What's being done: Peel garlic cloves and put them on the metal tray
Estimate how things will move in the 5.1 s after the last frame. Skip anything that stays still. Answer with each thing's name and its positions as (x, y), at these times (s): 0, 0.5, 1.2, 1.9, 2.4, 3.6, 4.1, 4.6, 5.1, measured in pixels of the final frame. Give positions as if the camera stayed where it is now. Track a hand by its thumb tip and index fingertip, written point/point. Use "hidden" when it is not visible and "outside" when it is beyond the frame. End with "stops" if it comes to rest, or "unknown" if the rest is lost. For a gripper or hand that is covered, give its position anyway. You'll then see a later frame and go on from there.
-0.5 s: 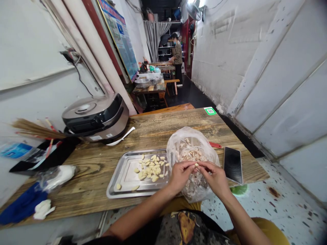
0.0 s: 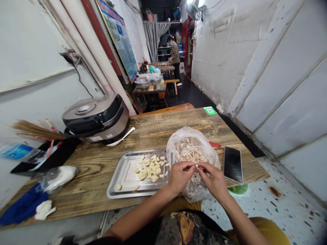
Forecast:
garlic clove: (197, 166) (200, 164) (199, 166) (198, 167) (202, 168) (199, 171) (183, 165) (144, 161) hidden
left hand: (194, 167)/(196, 164) (199, 169)/(200, 165) (197, 167)/(200, 165) (194, 166)/(198, 167) (195, 166)/(197, 166) (197, 177)/(198, 164) (182, 168)/(183, 166) (143, 164)/(144, 157) (192, 171)/(193, 174)
right hand: (198, 169)/(196, 165) (201, 165)/(201, 163) (200, 167)/(198, 165) (199, 169)/(197, 169) (204, 167)/(202, 167) (199, 171)/(199, 170) (199, 158)/(197, 158) (201, 153)/(200, 155) (199, 153)/(197, 151)

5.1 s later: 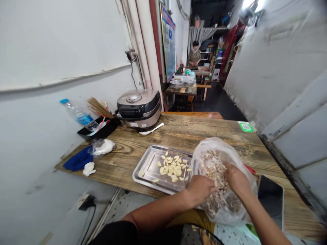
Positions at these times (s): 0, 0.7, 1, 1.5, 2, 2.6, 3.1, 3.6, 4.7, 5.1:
garlic clove: hidden (229, 180) (227, 176) (229, 182) (229, 183) (234, 185) (232, 184) (241, 183) (233, 186) (233, 187)
left hand: (217, 189)/(218, 192) (228, 185)/(229, 179) (224, 180)/(227, 178) (232, 183)/(229, 182) (233, 187)/(229, 189) (228, 187)/(226, 189) (231, 184)/(230, 188) (225, 183)/(223, 190) (232, 187)/(235, 187) (232, 189)/(235, 189)
right hand: (226, 171)/(223, 168) (233, 178)/(224, 176) (232, 182)/(227, 172) (234, 188)/(229, 181) (231, 192)/(226, 184) (235, 188)/(233, 186) (233, 189)/(233, 185) (242, 187)/(239, 182) (237, 190)/(233, 183) (236, 189)/(232, 185)

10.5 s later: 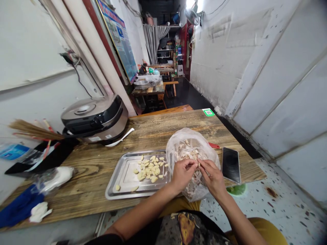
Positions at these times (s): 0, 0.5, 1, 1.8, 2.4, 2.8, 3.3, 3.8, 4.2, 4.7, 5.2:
garlic clove: (198, 161) (198, 162) (198, 162) (199, 163) (207, 161) (200, 164) stops

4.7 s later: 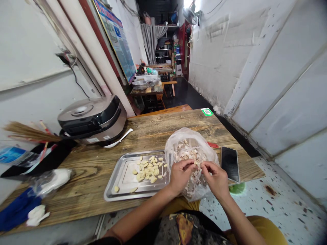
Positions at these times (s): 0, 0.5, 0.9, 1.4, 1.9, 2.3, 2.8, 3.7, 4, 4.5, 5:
right hand: (203, 165)/(200, 166) (201, 167)/(198, 166) (203, 165)/(201, 166) (201, 167)/(197, 167) (201, 167)/(199, 171) (203, 162)/(200, 163) (200, 165)/(196, 163) (199, 166)/(194, 161) (198, 165)/(196, 162) stops

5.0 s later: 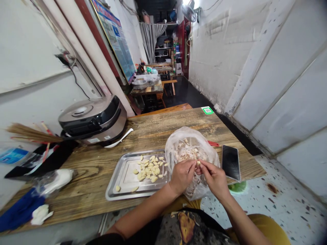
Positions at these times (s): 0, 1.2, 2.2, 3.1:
left hand: (196, 165)/(200, 162) (194, 163)/(197, 164) (194, 164)/(198, 163) (195, 166)/(195, 167)
right hand: (201, 166)/(198, 160) (200, 165)/(197, 161) (199, 164)/(197, 161) (200, 165)/(200, 168)

